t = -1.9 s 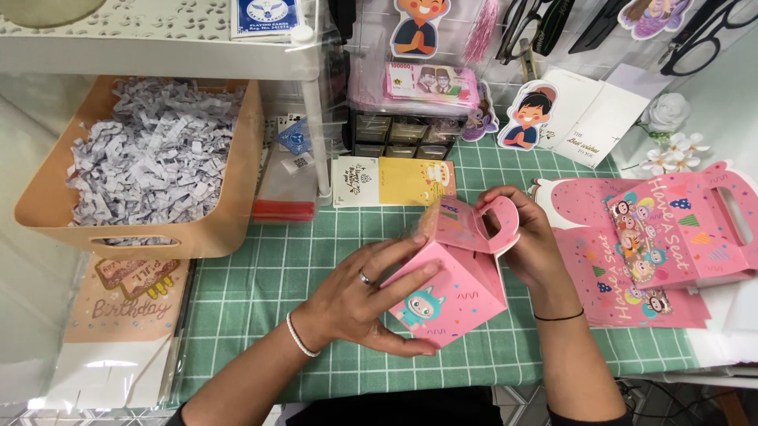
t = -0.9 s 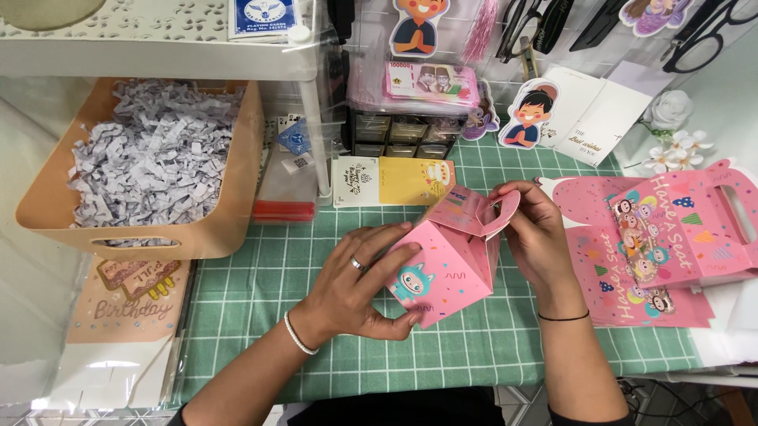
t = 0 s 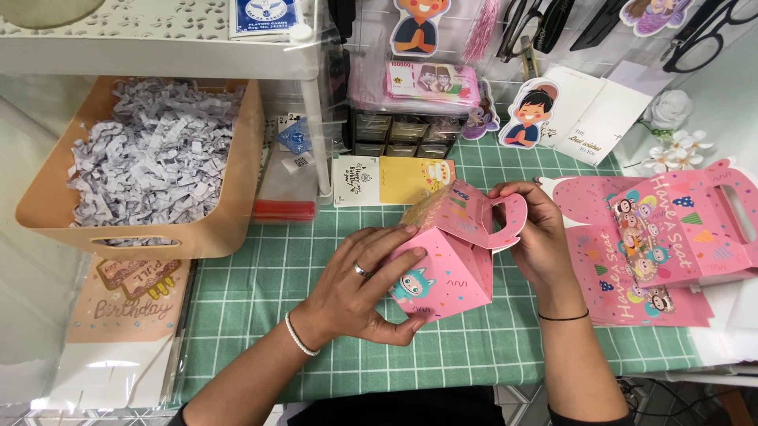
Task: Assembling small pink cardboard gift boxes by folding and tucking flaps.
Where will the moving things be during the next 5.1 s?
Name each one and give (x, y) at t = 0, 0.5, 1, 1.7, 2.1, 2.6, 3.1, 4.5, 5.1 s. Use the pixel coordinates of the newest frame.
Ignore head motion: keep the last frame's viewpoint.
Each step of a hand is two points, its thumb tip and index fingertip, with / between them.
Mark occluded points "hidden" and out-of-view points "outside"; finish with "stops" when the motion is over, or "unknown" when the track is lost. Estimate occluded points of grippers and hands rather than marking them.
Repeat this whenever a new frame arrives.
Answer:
pink cardboard gift box with handle: (447, 251) (433, 250) (414, 251) (411, 254) (404, 250) (405, 261) (402, 262) (403, 261) (415, 263)
left hand: (426, 320)/(425, 252) (412, 292)/(397, 242) (392, 253)/(391, 235) (382, 244)/(387, 232) (386, 256)/(387, 226) (373, 251)/(386, 225) (366, 247)/(379, 223) (380, 283)/(379, 238) (381, 291)/(392, 235)
right hand: (500, 202)/(503, 195) (494, 206)/(501, 194) (466, 232)/(485, 187) (445, 243)/(460, 187) (442, 251)/(461, 184) (456, 275)/(455, 240) (444, 279)/(414, 263) (422, 288)/(418, 249) (449, 240)/(448, 222)

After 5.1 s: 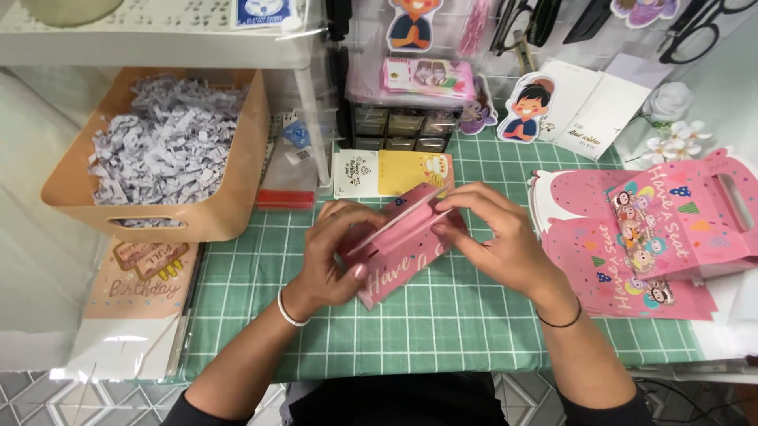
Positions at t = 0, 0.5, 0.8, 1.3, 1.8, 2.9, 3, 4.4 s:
left hand: (367, 270)/(381, 220) (379, 241)/(384, 235) (378, 230)/(383, 216) (371, 233)/(381, 207) (377, 236)/(375, 231) (379, 245)/(384, 244) (376, 246)/(384, 244) (376, 246)/(377, 244)
right hand: (436, 226)/(435, 208) (439, 209)/(432, 187) (445, 198)/(446, 191) (448, 204)/(463, 172) (457, 204)/(453, 192) (452, 210)/(449, 198) stops

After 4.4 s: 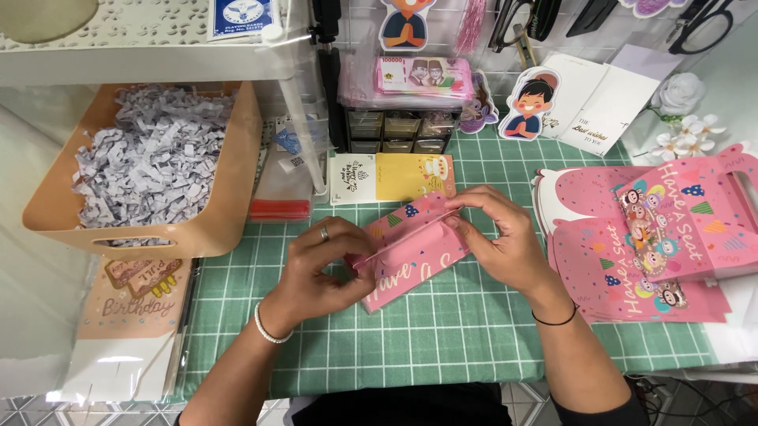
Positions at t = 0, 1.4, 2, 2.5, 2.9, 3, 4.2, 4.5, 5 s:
pink cardboard gift box with handle: (410, 252) (410, 241) (409, 241) (412, 242) (412, 242) (412, 242) (400, 248) (411, 249) (436, 256)
left hand: (373, 260)/(373, 259) (361, 247)/(367, 252) (357, 245)/(369, 238) (358, 248)/(365, 234) (360, 243)/(366, 242) (360, 243)/(367, 240) (345, 228)/(352, 220) (358, 248)/(365, 238) (423, 296)/(422, 286)
right hand: (449, 218)/(448, 209) (471, 218)/(457, 225) (468, 216)/(456, 215) (469, 217)/(460, 206) (469, 214)/(460, 218) (468, 214)/(460, 218) (451, 235)/(445, 231) (469, 219)/(458, 218) (494, 212)/(466, 209)

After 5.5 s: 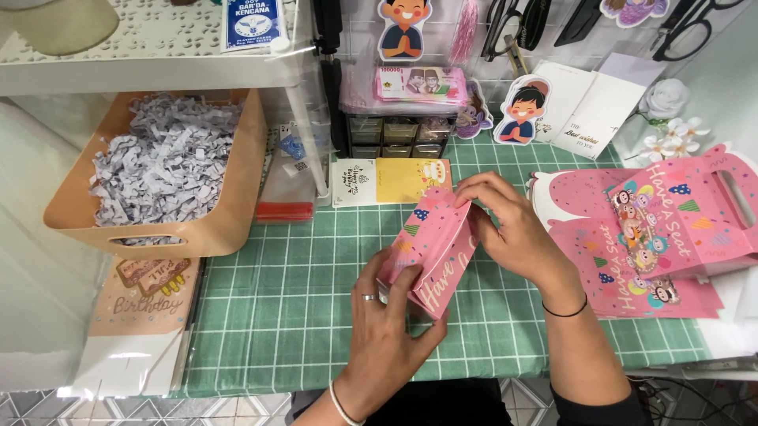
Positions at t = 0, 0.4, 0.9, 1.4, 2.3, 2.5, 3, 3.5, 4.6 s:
pink cardboard gift box with handle: (430, 251) (425, 250) (404, 241) (420, 239) (430, 265) (426, 260) (426, 250) (480, 235) (608, 184)
left hand: (448, 315)/(417, 266) (435, 310)/(415, 264) (440, 298)/(436, 287) (441, 326)/(451, 302) (400, 264)/(390, 199) (386, 251)/(389, 196) (380, 243)/(386, 202) (390, 243)/(391, 204) (408, 274)/(410, 246)
right hand: (482, 212)/(458, 208) (472, 206)/(466, 180) (459, 346)/(483, 272) (442, 326)/(477, 265) (447, 321)/(502, 253) (444, 321)/(497, 246) (449, 307)/(509, 239) (509, 288)/(560, 225) (580, 230)/(669, 215)

